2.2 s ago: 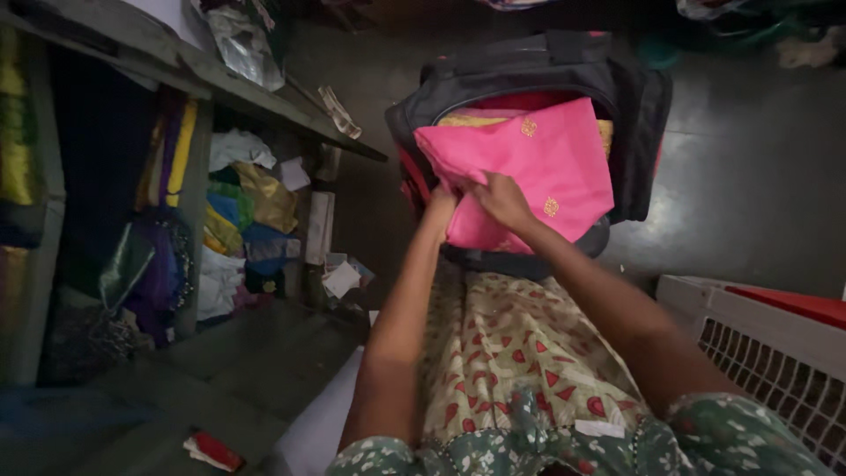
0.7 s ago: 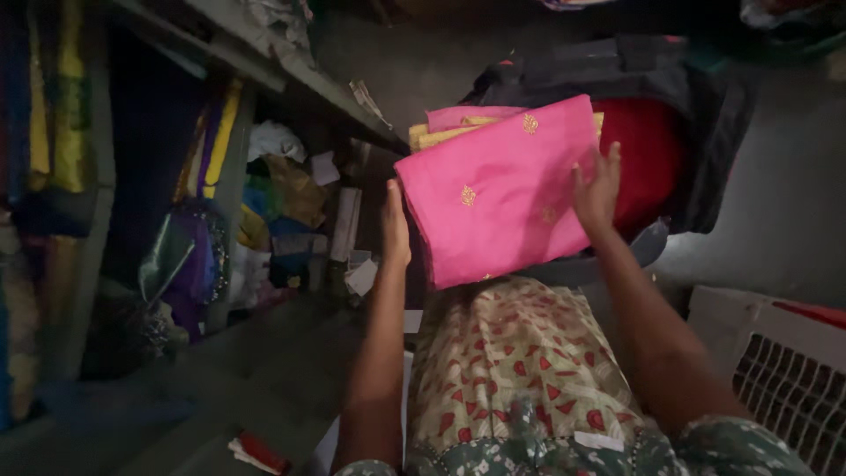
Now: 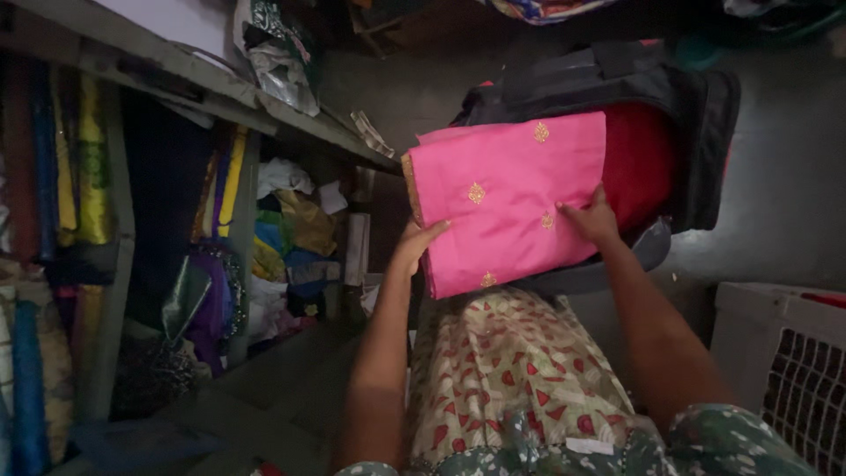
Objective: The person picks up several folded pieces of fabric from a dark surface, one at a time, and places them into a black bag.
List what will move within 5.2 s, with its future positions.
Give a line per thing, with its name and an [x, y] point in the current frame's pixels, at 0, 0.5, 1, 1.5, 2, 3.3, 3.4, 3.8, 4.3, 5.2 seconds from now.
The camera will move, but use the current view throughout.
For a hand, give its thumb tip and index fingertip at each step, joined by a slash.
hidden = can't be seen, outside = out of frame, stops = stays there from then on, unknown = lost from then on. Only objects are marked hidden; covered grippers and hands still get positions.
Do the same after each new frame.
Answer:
pink gold-motif fabric with yellow fabric bundle: [509, 202] [516, 195] [526, 202] [453, 279] [275, 305] outside outside outside outside outside
left hand: [450, 221]/[442, 207] [465, 200]/[466, 189] [468, 223]/[465, 194] [343, 375]/[351, 337] [179, 403]/[198, 374] outside outside outside outside [323, 199]/[329, 189]
right hand: [559, 206]/[601, 179] [573, 235]/[590, 225] [530, 256]/[505, 254] [510, 237]/[476, 232] [323, 259]/[298, 255] outside outside outside outside [409, 215]/[411, 207]

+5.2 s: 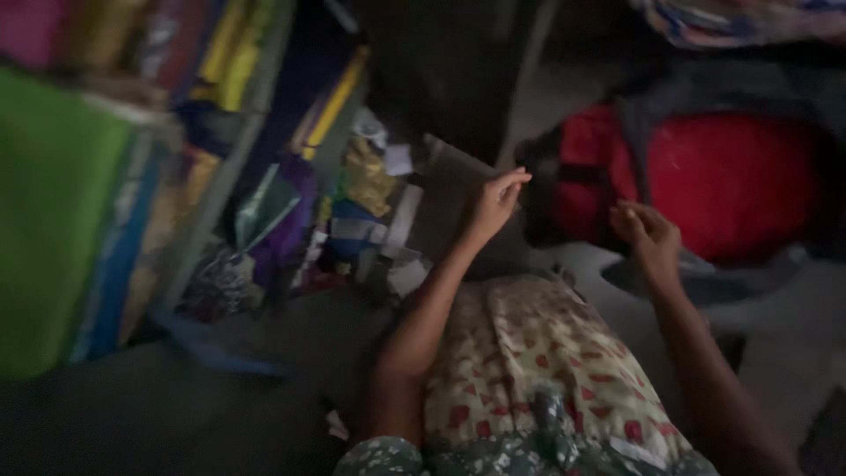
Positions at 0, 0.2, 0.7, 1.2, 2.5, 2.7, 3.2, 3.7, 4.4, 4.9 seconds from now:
red fabric with gold border: [734, 185] [734, 185] [734, 185] [734, 185] [721, 122] [725, 123] [742, 106] [634, 152] [627, 147] [648, 134]
left hand: [516, 183]/[524, 173] [557, 198]/[565, 191] [637, 182]/[647, 169] [634, 172]/[624, 160] [634, 182]/[620, 144] [627, 180]/[621, 145] [681, 155]/[644, 129] [617, 138]/[600, 154] [632, 148]/[625, 157] [638, 116]/[631, 116]
right hand: [630, 209]/[622, 202] [665, 190]/[659, 185] [664, 166]/[663, 152] [619, 156]/[658, 111] [654, 136]/[675, 82] [665, 124]/[681, 88] [762, 112]/[758, 93] [634, 137]/[617, 143] [614, 151]/[600, 158] [713, 187]/[692, 204]

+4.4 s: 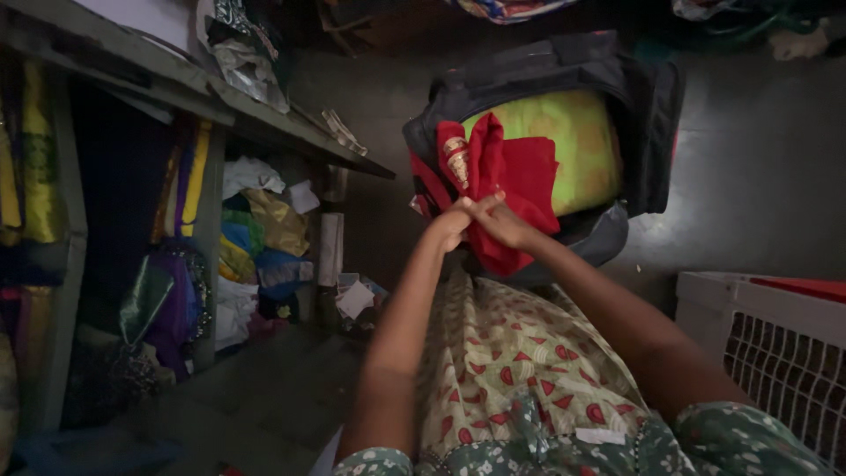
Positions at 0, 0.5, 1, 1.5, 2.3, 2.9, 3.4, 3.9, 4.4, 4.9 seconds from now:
red fabric with gold border: [502, 188] [509, 181] [565, 239] [446, 320] [190, 412] outside outside outside outside outside
left hand: [493, 195]/[498, 199] [485, 169]/[488, 163] [417, 229]/[462, 214] [346, 324]/[371, 296] [115, 441]/[131, 389] outside outside outside outside outside
right hand: [472, 202]/[476, 201] [580, 226]/[565, 244] [547, 230]/[513, 229] [506, 235]/[463, 230] [284, 276]/[265, 288] [63, 210]/[92, 198] outside outside outside outside

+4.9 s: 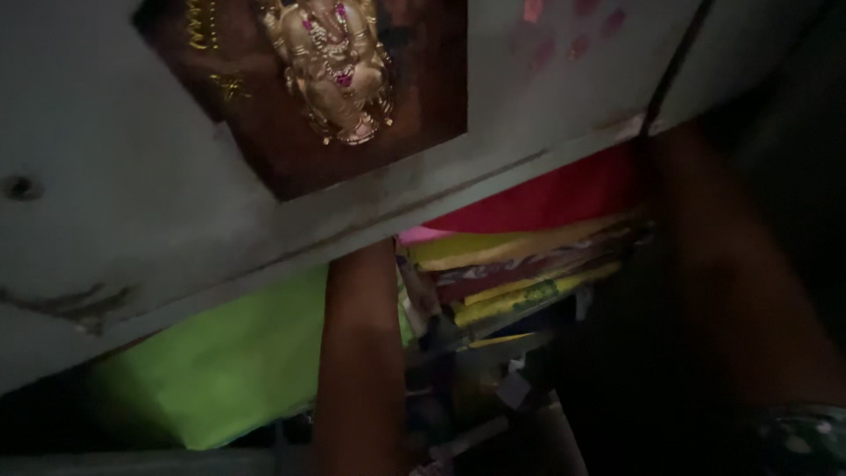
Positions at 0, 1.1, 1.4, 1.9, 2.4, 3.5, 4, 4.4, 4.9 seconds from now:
red fabric with gold border: [549, 196] [521, 211] [510, 229] [574, 282] [525, 367] stops
left hand: [378, 136]/[350, 138] [369, 127]/[357, 124] [391, 147]/[376, 134] [542, 235]/[521, 188] [643, 431]/[645, 386] outside outside outside outside
right hand: [617, 48]/[618, 36] [554, 197]/[601, 149] [563, 183]/[596, 143] [574, 246]/[607, 196] outside outside outside outside outside

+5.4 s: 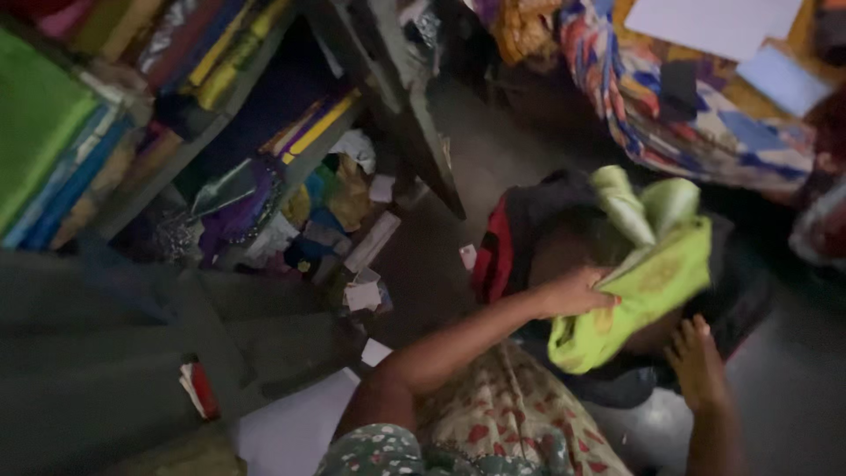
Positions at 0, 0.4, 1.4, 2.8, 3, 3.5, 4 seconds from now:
lime green fabric with gold spots: [634, 278] [180, 423] [108, 67] outside outside outside outside
left hand: [617, 296]/[627, 278] [449, 304]/[469, 288] [40, 77]/[46, 69] outside outside outside outside
right hand: [707, 318]/[698, 314] [597, 289]/[562, 268] [310, 59]/[318, 51] outside outside outside outside

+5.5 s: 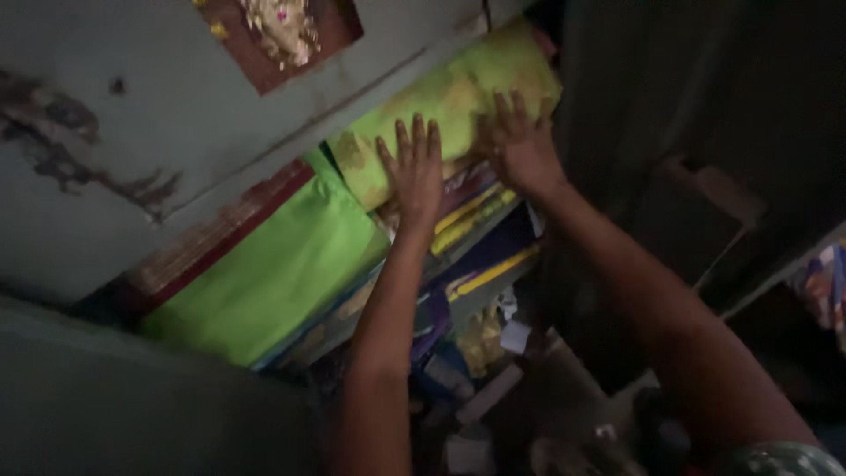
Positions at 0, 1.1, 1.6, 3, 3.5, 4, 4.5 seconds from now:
lime green fabric with gold spots: [449, 116] [446, 133] [412, 121] [444, 120] [420, 130] [419, 112] [430, 120]
left hand: [428, 154]/[430, 117] [384, 119]/[370, 111] [300, 92]/[286, 94] [296, 107]/[286, 110] [292, 104]/[282, 107] [293, 90]/[283, 91] [334, 106]/[324, 104]
right hand: [486, 152]/[483, 114] [508, 64]/[516, 46] [495, 17]/[514, 10] [464, 33]/[475, 1] [430, 53]/[439, 17] [449, 119]/[427, 67] [491, 76]/[485, 44]

